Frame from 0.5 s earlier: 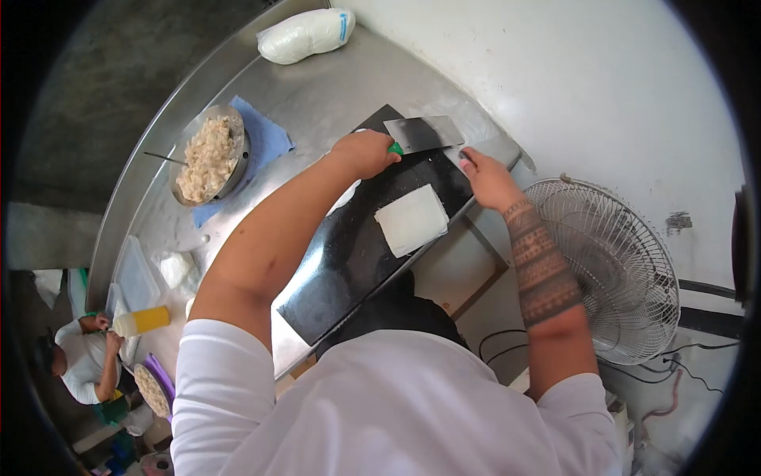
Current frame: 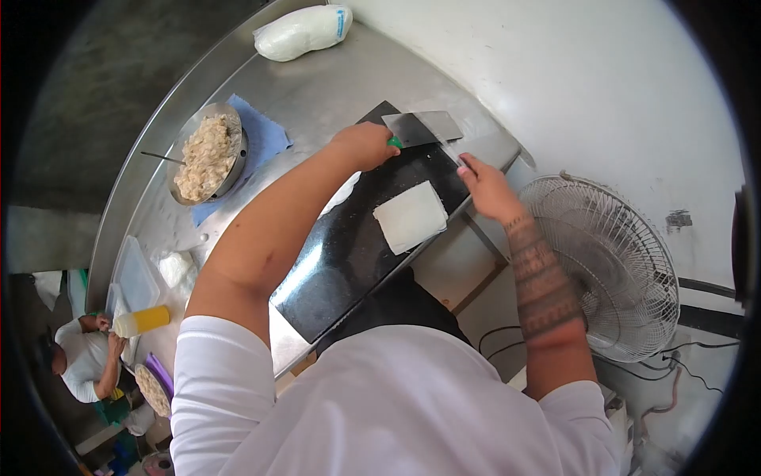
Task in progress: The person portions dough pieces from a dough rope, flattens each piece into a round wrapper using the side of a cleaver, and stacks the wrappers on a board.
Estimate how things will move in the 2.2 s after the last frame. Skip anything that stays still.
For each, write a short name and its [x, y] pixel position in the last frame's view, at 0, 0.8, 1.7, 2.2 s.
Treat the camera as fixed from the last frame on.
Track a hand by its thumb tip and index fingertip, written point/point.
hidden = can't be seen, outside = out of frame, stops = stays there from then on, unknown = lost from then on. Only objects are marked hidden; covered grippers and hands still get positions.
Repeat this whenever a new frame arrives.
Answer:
green-handled cleaver: [419, 130] [418, 126] [414, 113] [412, 111]
black-handled knife: [454, 157] [472, 147] [453, 133] [441, 151]
left hand: [396, 152]/[386, 142] [383, 141]/[378, 132] [384, 119]/[373, 135] [382, 118]/[370, 134]
right hand: [461, 167]/[462, 152] [476, 159]/[479, 151] [458, 160]/[460, 150] [453, 178]/[455, 165]

